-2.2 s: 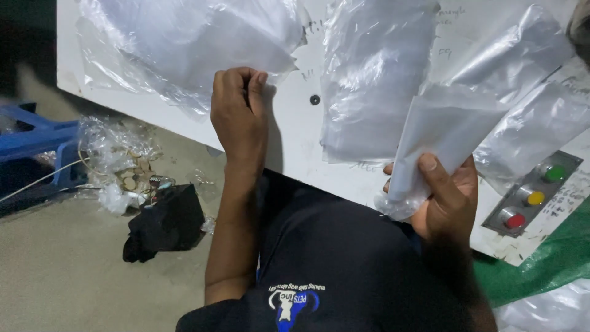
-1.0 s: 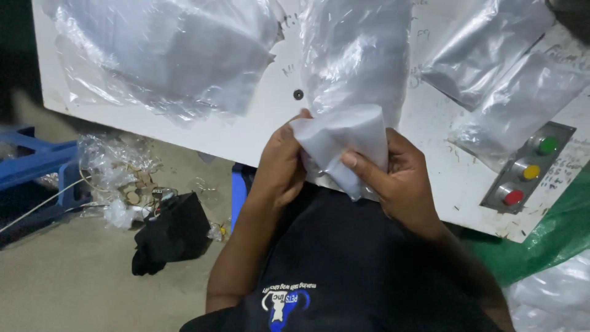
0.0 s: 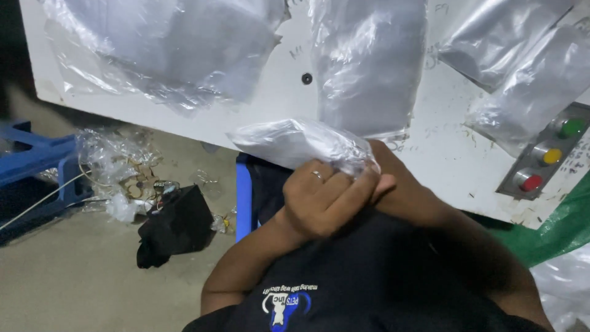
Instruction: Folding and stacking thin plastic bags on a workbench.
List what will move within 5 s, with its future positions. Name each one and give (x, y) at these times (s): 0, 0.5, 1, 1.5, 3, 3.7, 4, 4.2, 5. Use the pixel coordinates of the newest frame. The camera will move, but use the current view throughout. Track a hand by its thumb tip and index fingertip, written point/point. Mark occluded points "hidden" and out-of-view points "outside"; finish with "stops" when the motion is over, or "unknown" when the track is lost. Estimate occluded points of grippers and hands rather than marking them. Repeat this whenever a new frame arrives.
folded bundle of clear plastic bags: (304, 145) (309, 111) (289, 134) (307, 155) (304, 139) (314, 130) (322, 125) (318, 121) (475, 133)
single clear plastic bag: (304, 145) (308, 111) hidden hidden hidden hidden hidden hidden hidden
left hand: (367, 166)/(366, 163) (310, 143)/(298, 111) (282, 117)/(263, 88) (294, 144)/(286, 127) (277, 152)/(264, 154) (325, 166)/(318, 162) (337, 160)/(338, 158) (336, 150)/(333, 146) (348, 55)/(320, 28)
right hand: (336, 166)/(337, 161) (336, 112)/(338, 97) (293, 120)/(285, 94) (306, 154)/(295, 103) (436, 54)/(441, 39) outside (434, 121)/(432, 138) (343, 135)/(345, 152) (406, 145)/(454, 100)

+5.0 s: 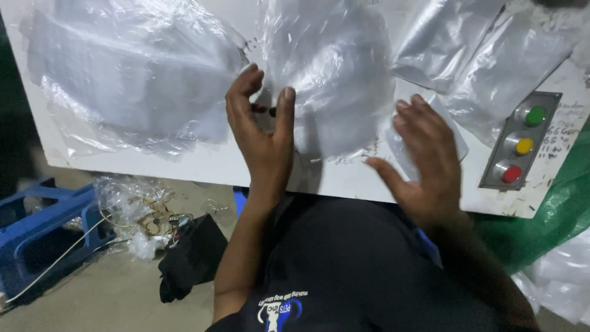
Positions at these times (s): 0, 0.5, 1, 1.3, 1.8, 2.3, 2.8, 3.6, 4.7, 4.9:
stack of clear plastic bags: (327, 76) (324, 38) (331, 188) (333, 189) (346, 154) (382, 140) (383, 142) (346, 145) (306, 139) (327, 119)
single clear plastic bag: hidden hidden hidden hidden hidden (194, 94) (201, 98) (276, 153) (303, 141) (324, 120)
left hand: (287, 93)/(261, 74) (315, 79)/(304, 68) (304, 194)/(294, 231) (296, 167)/(293, 178) (328, 166)/(324, 148) (192, 107)/(199, 116) (193, 118)/(201, 123) (273, 131)/(282, 136) (371, 179)/(365, 173) (334, 141)/(327, 129)
right hand: (366, 158)/(394, 114) (325, 151)/(358, 93) (380, 177)/(378, 155) (345, 222)/(337, 188) (336, 183)/(347, 139) (359, 151)/(378, 112) (362, 152)/(376, 117) (329, 151)/(341, 127) (335, 154)/(325, 154) (379, 110)/(360, 104)

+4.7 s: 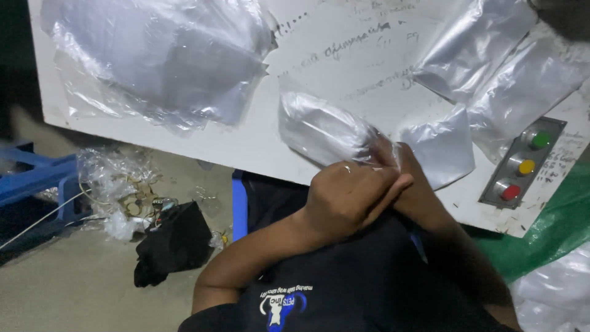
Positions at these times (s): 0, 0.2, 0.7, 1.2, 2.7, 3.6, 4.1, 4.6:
folded bundle of clear plastic bags: (439, 148) (439, 148) (439, 148) (439, 148) (439, 148) (439, 148) (445, 172) hidden
stack of clear plastic bags: (332, 131) (356, 114) (339, 121) (343, 145) (367, 134) (431, 185) (436, 182) hidden
single clear plastic bag: (332, 131) (356, 114) hidden hidden hidden hidden hidden hidden
left hand: (399, 176)/(394, 169) (363, 135)/(358, 122) (334, 116)/(332, 95) (343, 136)/(334, 130) (376, 156)/(369, 163) (417, 160)/(405, 151) (428, 164)/(415, 137) (535, 115)/(537, 97)
right hand: (359, 150)/(348, 148) (413, 111)/(392, 104) (352, 114)/(356, 95) (341, 168)/(355, 117) outside (429, 163)/(434, 161) (435, 168)/(462, 157) unknown

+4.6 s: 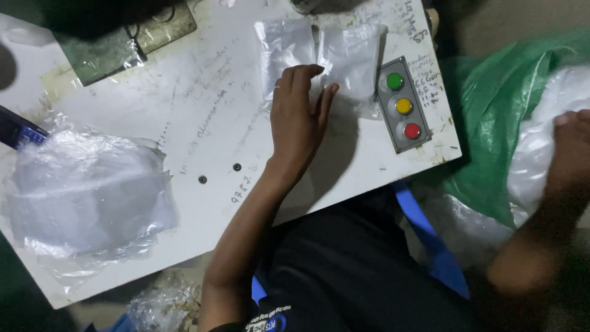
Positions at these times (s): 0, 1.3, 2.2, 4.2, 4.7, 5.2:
packet of folded plastic bags: (350, 66) (272, 170) (276, 201) hidden hidden hidden
left hand: (331, 89)/(323, 78) (256, 165)/(246, 157) (260, 190)/(253, 191) (160, 123)/(173, 119) outside outside

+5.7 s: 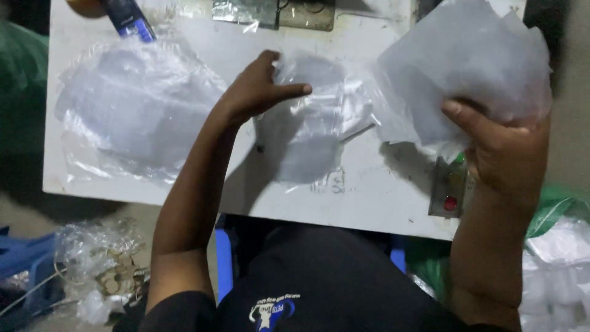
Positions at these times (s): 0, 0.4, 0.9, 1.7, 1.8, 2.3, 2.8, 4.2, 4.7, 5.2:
bundle of clear plastic bags: (461, 78) (332, 210) (328, 203) (362, 160) (359, 165) (350, 162) (285, 177) (363, 163) (362, 180) (364, 198)
single clear plastic bag: hidden hidden hidden hidden hidden (212, 125) (241, 175) (363, 163) hidden hidden
left hand: (307, 90)/(277, 57) (318, 217)/(323, 186) (297, 202)/(286, 192) (250, 177)/(244, 180) (217, 135)/(207, 142) (224, 146)/(217, 150) (273, 166)/(272, 163) (353, 179)/(354, 166) (360, 164)/(366, 141) (365, 189)/(361, 173)
right hand: (444, 109)/(498, 61) (390, 243)/(357, 242) (337, 210)/(335, 193) (349, 172)/(362, 152) (346, 176)/(359, 157) (332, 173)/(344, 157) (285, 188)/(289, 167) (389, 162)/(395, 151) (361, 192)/(384, 162) (375, 194)/(381, 161)

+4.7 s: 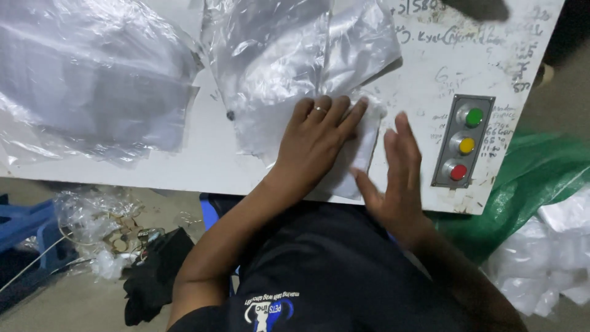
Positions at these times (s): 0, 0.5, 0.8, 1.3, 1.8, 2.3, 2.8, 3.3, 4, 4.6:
bundle of clear plastic bags: (355, 152) (356, 173) (361, 147) (352, 166) (352, 169) (352, 172) (374, 155) (364, 139) (409, 139) (387, 133)
left hand: (352, 132)/(361, 103) (358, 162)/(354, 143) (351, 142)/(351, 136) (347, 149)/(343, 144) (349, 147)/(338, 147) (346, 145)/(335, 144) (363, 165)/(354, 165) (368, 158)/(365, 166) (401, 158)/(389, 161) (244, 130)/(240, 129)
right hand: (352, 168)/(380, 134) (370, 168)/(379, 128) (352, 191)/(352, 171) (368, 161)/(367, 148) (362, 156)/(364, 145) (361, 149)/(363, 145) (456, 59)/(466, 55) outside (405, 150)/(411, 166) (383, 126)/(408, 98)

